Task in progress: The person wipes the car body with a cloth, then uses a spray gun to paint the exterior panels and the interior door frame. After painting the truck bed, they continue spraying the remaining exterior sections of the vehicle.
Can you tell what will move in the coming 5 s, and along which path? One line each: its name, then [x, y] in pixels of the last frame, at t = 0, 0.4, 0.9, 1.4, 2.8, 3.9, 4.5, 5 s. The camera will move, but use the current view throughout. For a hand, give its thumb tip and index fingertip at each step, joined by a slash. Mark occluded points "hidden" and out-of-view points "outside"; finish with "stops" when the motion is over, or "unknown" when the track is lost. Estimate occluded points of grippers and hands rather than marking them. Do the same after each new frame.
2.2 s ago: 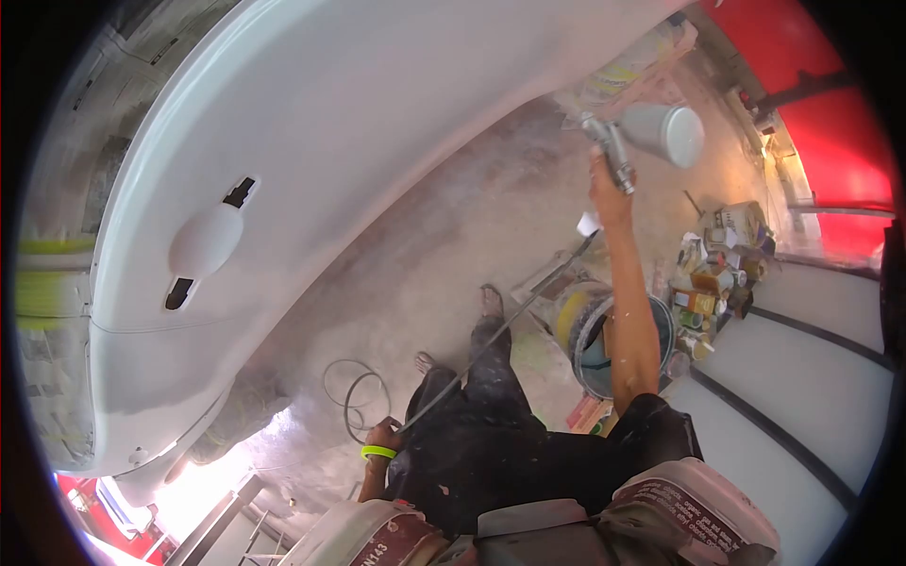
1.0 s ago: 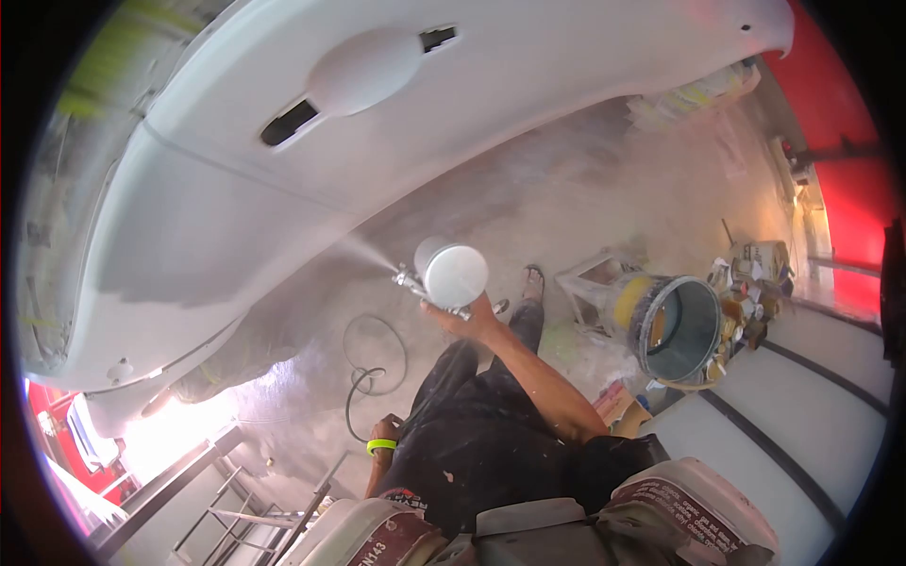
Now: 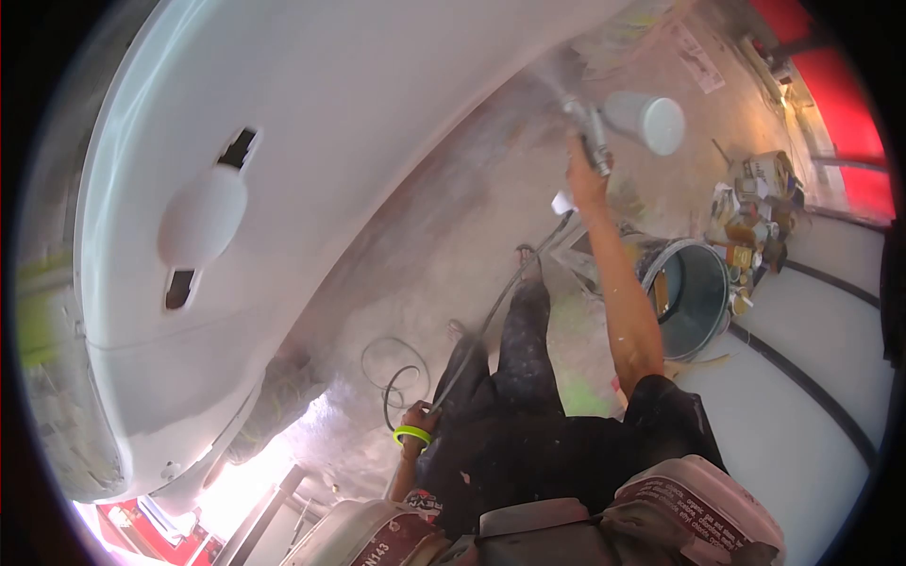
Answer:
silver spray gun with paint cup: [609, 127] [406, 317] [501, 216] [658, 104] [580, 121] [406, 291] [590, 70] [495, 177]
dark air hose: [456, 376] [414, 438] [462, 384] [484, 361] [488, 355] [461, 406] [509, 325] [466, 382]
left hand: [440, 412]/[430, 410] [421, 445]/[413, 442] [442, 417]/[434, 414] [459, 402]/[450, 401] [460, 404]/[452, 401] [448, 431]/[439, 430] [473, 399]/[463, 396] [458, 419]/[449, 416]
right hand: [570, 139]/[568, 143] [393, 337]/[392, 317] [475, 234]/[480, 218] [626, 97]/[621, 108] [554, 135]/[553, 138] [413, 307]/[417, 301] [572, 83]/[575, 90] [476, 194]/[480, 199]

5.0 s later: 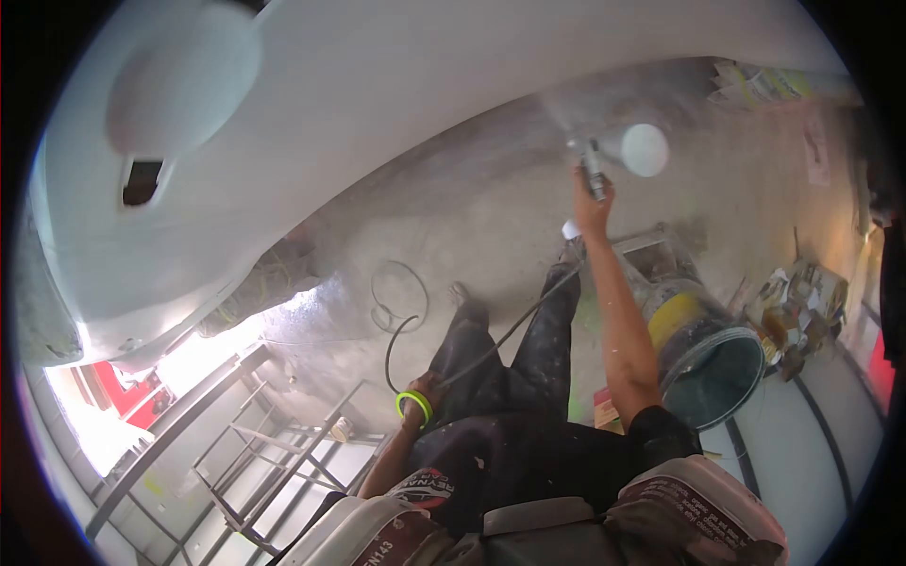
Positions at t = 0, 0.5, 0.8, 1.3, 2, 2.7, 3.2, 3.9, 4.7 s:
silver spray gun with paint cup: [606, 158] [332, 301] [331, 342] [508, 431] [268, 398] [201, 421] [113, 471] [95, 453] [102, 436]
dark air hose: [474, 362] [376, 404] [376, 416] [373, 427] [368, 435] [313, 422] [272, 436] [251, 432] [222, 417]
left hand: [446, 387]/[437, 380] [389, 403]/[382, 393] [389, 408]/[383, 395] [378, 405]/[371, 392] [383, 403]/[377, 387] [341, 389]/[335, 375] [314, 388]/[309, 373] [296, 380]/[295, 366] [280, 374]/[279, 362]
right hand: [576, 166]/[577, 173] [327, 323]/[337, 315] [331, 367]/[337, 356] [454, 399]/[456, 390] [264, 419]/[300, 400] [216, 424]/[242, 421] [142, 470]/[158, 465] [103, 444]/[116, 438] [110, 438]/[122, 436]

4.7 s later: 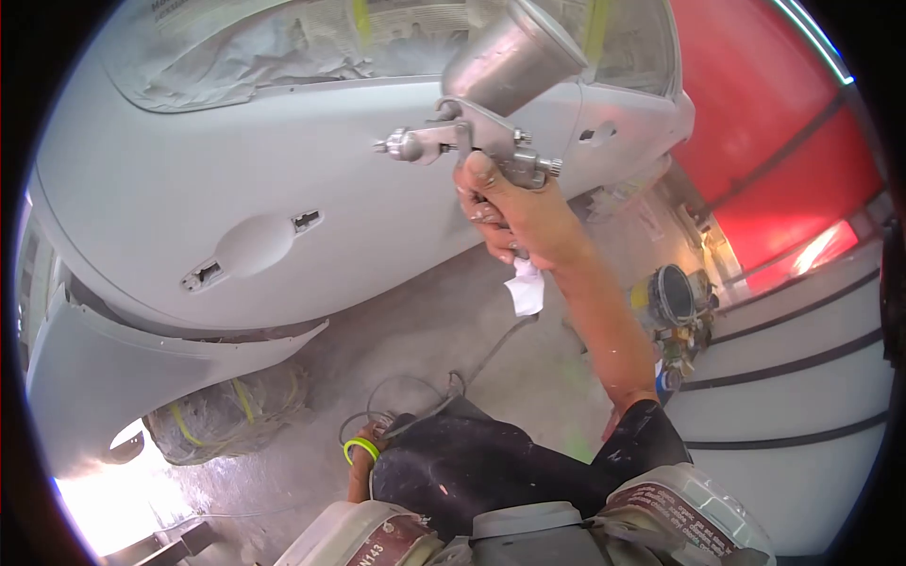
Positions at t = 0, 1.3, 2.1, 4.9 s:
silver spray gun with paint cup: [484, 120] [559, 237] [574, 237] [558, 259]
dark air hose: [439, 405] [471, 380] [475, 385] [463, 347]
left hand: [392, 440]/[383, 428] [407, 425]/[401, 414] [409, 428]/[401, 418] unknown
right hand: [470, 153]/[479, 199] [547, 258]/[551, 263] [551, 251]/[553, 255] [543, 264]/[541, 270]

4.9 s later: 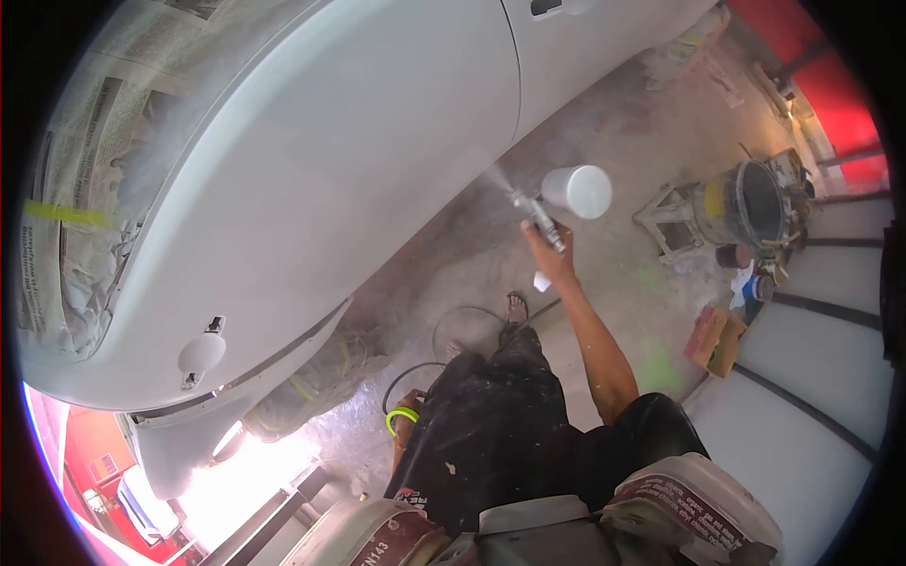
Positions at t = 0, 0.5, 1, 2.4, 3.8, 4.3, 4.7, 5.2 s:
silver spray gun with paint cup: [552, 209] [530, 225] [503, 239] [585, 186] [374, 341] [202, 329] outside [161, 317]
dark air hose: [418, 368] [420, 366] [423, 361] [459, 387] [379, 455] [377, 451] [405, 439] [400, 444]
right hand: [526, 226]/[529, 230] [509, 238]/[513, 235] [496, 257]/[503, 254] [561, 193]/[557, 199] [356, 328]/[391, 332] [223, 362]/[272, 346] [400, 26]/[450, 71] [191, 358]/[242, 330]

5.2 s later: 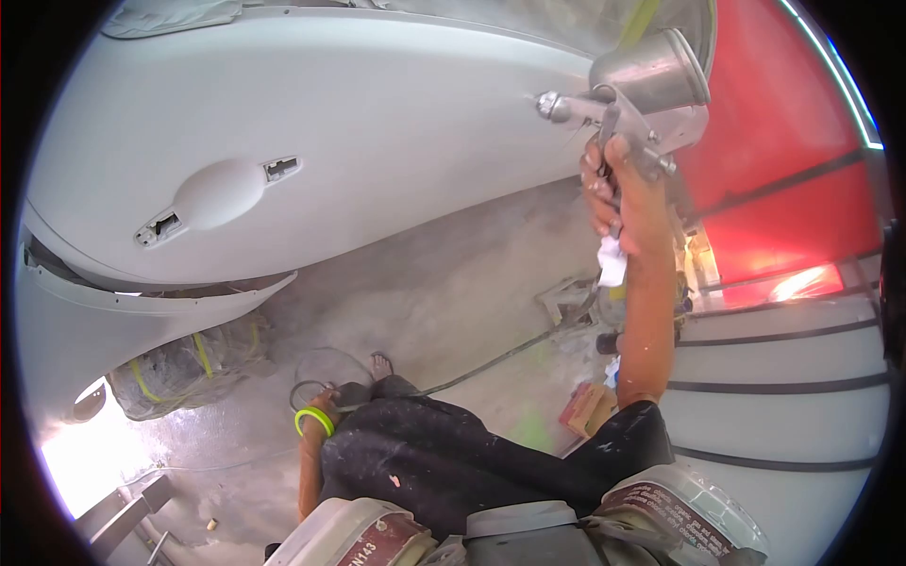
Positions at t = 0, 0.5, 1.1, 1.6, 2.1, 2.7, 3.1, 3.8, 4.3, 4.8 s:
silver spray gun with paint cup: [626, 113] [363, 337] [194, 410] [175, 371] [54, 381] hidden hidden hidden hidden hidden
dark air hose: [432, 389] [459, 377] [238, 476] [240, 494] [220, 504] [172, 558] hidden [133, 559] [130, 548] [126, 546]
left hand: [344, 413]/[336, 396] [310, 433]/[307, 419] [249, 479]/[239, 466] [240, 490]/[236, 478] [231, 468]/[230, 450] [192, 485]/[194, 468] [182, 493]/[184, 478] [170, 491]/[172, 477] stops
right hand: [614, 138]/[589, 155] [363, 374]/[365, 358] [195, 446]/[203, 422] [169, 397]/[179, 398] [68, 422]/[76, 392] unknown

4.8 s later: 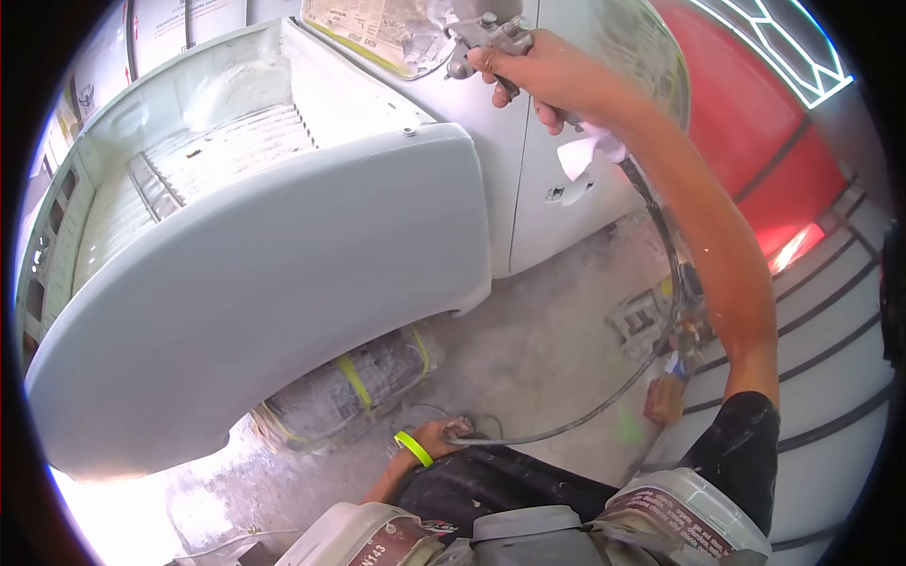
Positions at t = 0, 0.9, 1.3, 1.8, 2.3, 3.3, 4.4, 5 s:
silver spray gun with paint cup: [484, 34] outside outside [617, 145] [586, 244] [561, 282] [539, 292] [546, 297]
dark air hose: [578, 423] [601, 414] [609, 440] [598, 400] [574, 431] [546, 433] [535, 429] [526, 434]
left hand: [465, 448]/[467, 429] [470, 449]/[469, 433] [466, 454]/[467, 435] [464, 451]/[461, 433] [459, 455]/[456, 435] [472, 466]/[464, 452] [483, 474]/[481, 472] [488, 490]/[476, 486]
right hand: [472, 58]/[497, 81] outside outside/[633, 5] outside/[665, 9] [586, 274]/[595, 269] [551, 298]/[552, 315] [531, 301]/[531, 315] [538, 303]/[534, 315]

